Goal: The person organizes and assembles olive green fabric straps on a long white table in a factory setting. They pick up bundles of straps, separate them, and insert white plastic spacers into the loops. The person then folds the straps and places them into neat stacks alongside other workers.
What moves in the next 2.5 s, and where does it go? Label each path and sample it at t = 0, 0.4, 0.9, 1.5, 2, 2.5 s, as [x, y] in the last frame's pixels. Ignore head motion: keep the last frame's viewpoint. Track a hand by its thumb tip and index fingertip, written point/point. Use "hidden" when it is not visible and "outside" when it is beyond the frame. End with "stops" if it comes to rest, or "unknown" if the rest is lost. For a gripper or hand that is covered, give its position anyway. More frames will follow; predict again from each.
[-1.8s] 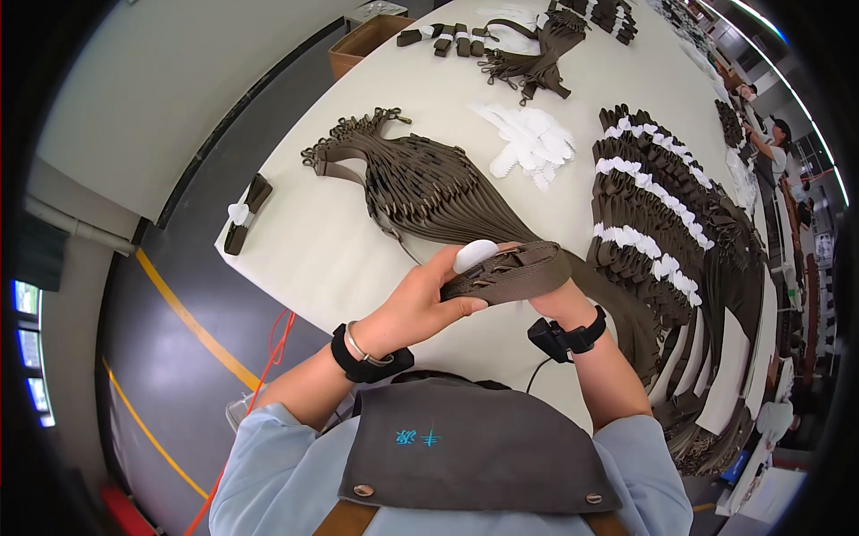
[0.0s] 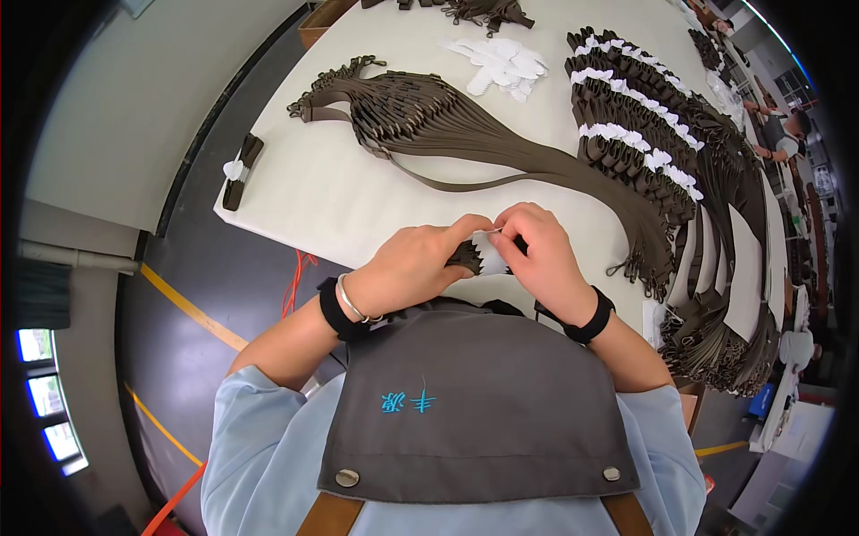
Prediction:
folded olive green strap: [478, 256] [485, 271] [479, 268] [477, 274] [466, 276] [462, 279]
white wrapping band: [490, 253] [488, 266] [488, 262] [482, 263] [474, 272] [471, 271]
left hand: [464, 274]/[483, 228] [460, 277]/[473, 238] [462, 281]/[467, 255] [482, 268]/[476, 254] [481, 248]/[476, 245] [478, 246]/[478, 244]
right hand: [493, 239]/[510, 239] [492, 244]/[496, 244] [491, 236]/[498, 233] [487, 285]/[488, 252] [480, 295]/[490, 269] [475, 298]/[487, 270]

